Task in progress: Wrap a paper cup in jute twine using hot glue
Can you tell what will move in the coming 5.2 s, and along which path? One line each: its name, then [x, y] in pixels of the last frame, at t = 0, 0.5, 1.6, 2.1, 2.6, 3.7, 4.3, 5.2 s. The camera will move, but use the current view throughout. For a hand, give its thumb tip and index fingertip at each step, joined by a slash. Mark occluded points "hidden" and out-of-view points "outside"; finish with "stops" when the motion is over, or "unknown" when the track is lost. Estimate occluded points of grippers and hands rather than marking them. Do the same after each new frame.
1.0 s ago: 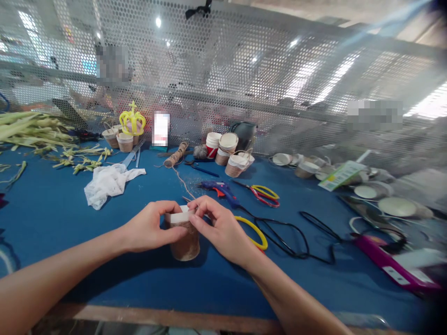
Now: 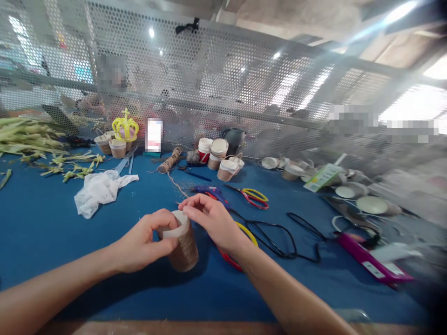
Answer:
twine-wrapped paper cup: [180, 243] [192, 290] [182, 230] [178, 221] [178, 220] [179, 222] stops
blue hot glue gun: [212, 193] [212, 193] [228, 187] [222, 221] [216, 223] [219, 221] [219, 225] [223, 220]
left hand: [176, 240]/[169, 245] [184, 288]/[174, 281] [177, 228]/[168, 231] [174, 218]/[172, 220] [173, 218]/[170, 221] [173, 221]/[168, 222] [172, 223]/[166, 224] [171, 225]/[165, 226]
right hand: [183, 208]/[187, 211] [159, 179]/[160, 183] [219, 199]/[223, 206] [210, 228]/[221, 241] [211, 228]/[213, 240] [215, 227]/[218, 240] [213, 230]/[219, 244] [215, 229]/[226, 242]

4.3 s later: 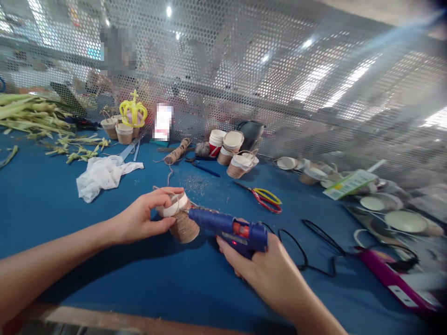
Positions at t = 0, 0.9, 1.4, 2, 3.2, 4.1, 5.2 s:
blue hot glue gun: [230, 229] [236, 224] [227, 235] [236, 224] [234, 227] [235, 219] hidden
right hand: [221, 232]/[227, 249] [223, 230]/[234, 247] [214, 241]/[222, 251] [218, 232]/[235, 246] [218, 233]/[231, 245] [221, 226]/[239, 244] [197, 174]/[197, 184]

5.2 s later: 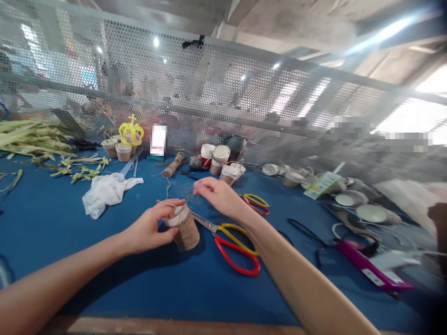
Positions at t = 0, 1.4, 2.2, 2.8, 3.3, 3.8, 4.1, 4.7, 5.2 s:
twine-wrapped paper cup: [183, 228] [183, 239] [186, 247] [185, 247] [186, 244] [181, 243] [180, 243] [179, 243] [182, 247]
left hand: [176, 229]/[172, 230] [185, 226]/[187, 222] [180, 233]/[180, 234] [175, 229]/[183, 226] [175, 235]/[181, 226] [185, 237]/[185, 235] [185, 236]/[184, 236] [182, 236]/[181, 238] [180, 244]/[176, 248]
right hand: [194, 185]/[194, 195] [202, 210]/[205, 216] [200, 217]/[206, 225] [205, 221]/[210, 225] [202, 225]/[212, 229] [191, 230]/[198, 237] [190, 228]/[197, 235] [191, 232]/[197, 237] [183, 199]/[183, 202]

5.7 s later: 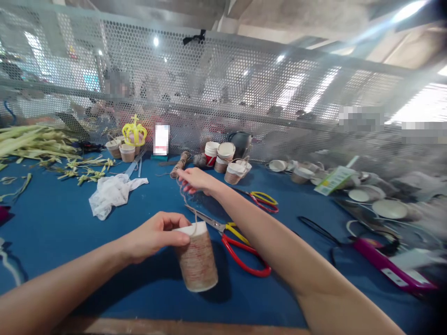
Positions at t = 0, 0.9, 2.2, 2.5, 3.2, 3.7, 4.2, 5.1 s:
twine-wrapped paper cup: [196, 258] [202, 261] [190, 221] stops
blue hot glue gun: [225, 198] [225, 198] [228, 217] [226, 221] [224, 226] stops
left hand: [194, 240]/[184, 241] [200, 244]/[184, 249] [186, 216]/[179, 224] stops
right hand: [174, 171]/[178, 181] [190, 177]/[189, 184] [217, 227]/[223, 234] [217, 232]/[224, 240] [217, 232]/[225, 240] [218, 231]/[224, 238] [219, 231]/[224, 238] [222, 231]/[226, 240]

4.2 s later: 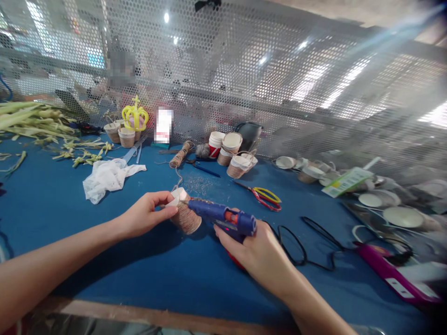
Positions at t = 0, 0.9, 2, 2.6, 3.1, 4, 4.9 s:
twine-wrapped paper cup: [184, 213] [185, 214] [186, 215] [186, 215] [185, 215] [188, 222] [187, 221]
blue hot glue gun: [226, 218] [224, 219] [231, 209] [230, 216] [235, 200] hidden hidden
left hand: [179, 208]/[174, 215] [179, 208]/[174, 215] [178, 209]/[188, 207] [178, 209]/[183, 213] [178, 210]/[177, 216] [177, 217]/[177, 219] [180, 209]/[174, 214]
right hand: [216, 225]/[221, 234] [220, 226]/[223, 235] [222, 219]/[239, 237] [218, 225]/[233, 239] [222, 209]/[227, 224] [201, 184]/[199, 192] [198, 194]/[199, 199]

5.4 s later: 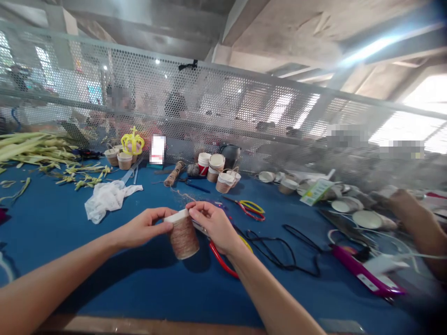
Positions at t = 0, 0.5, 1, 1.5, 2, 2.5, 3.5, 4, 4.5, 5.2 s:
twine-wrapped paper cup: [182, 234] [184, 240] [184, 243] [177, 244] [175, 244] [175, 244] [173, 241] [172, 244] [193, 289] [186, 239]
left hand: [177, 225]/[177, 228] [172, 226]/[178, 230] [169, 224]/[171, 229] [177, 242]/[179, 229] [175, 235]/[172, 235] [175, 233]/[172, 235] [173, 239]/[173, 237] [173, 236]/[172, 241] [187, 291]/[184, 293] [179, 238]/[172, 242]
right hand: [188, 211]/[191, 214] [193, 211]/[197, 216] [196, 217]/[202, 219] [184, 226]/[192, 228] [185, 226]/[194, 229] [184, 226]/[192, 228] [184, 227]/[192, 230] [181, 226]/[184, 227] [163, 191]/[158, 192] [215, 210]/[218, 211]

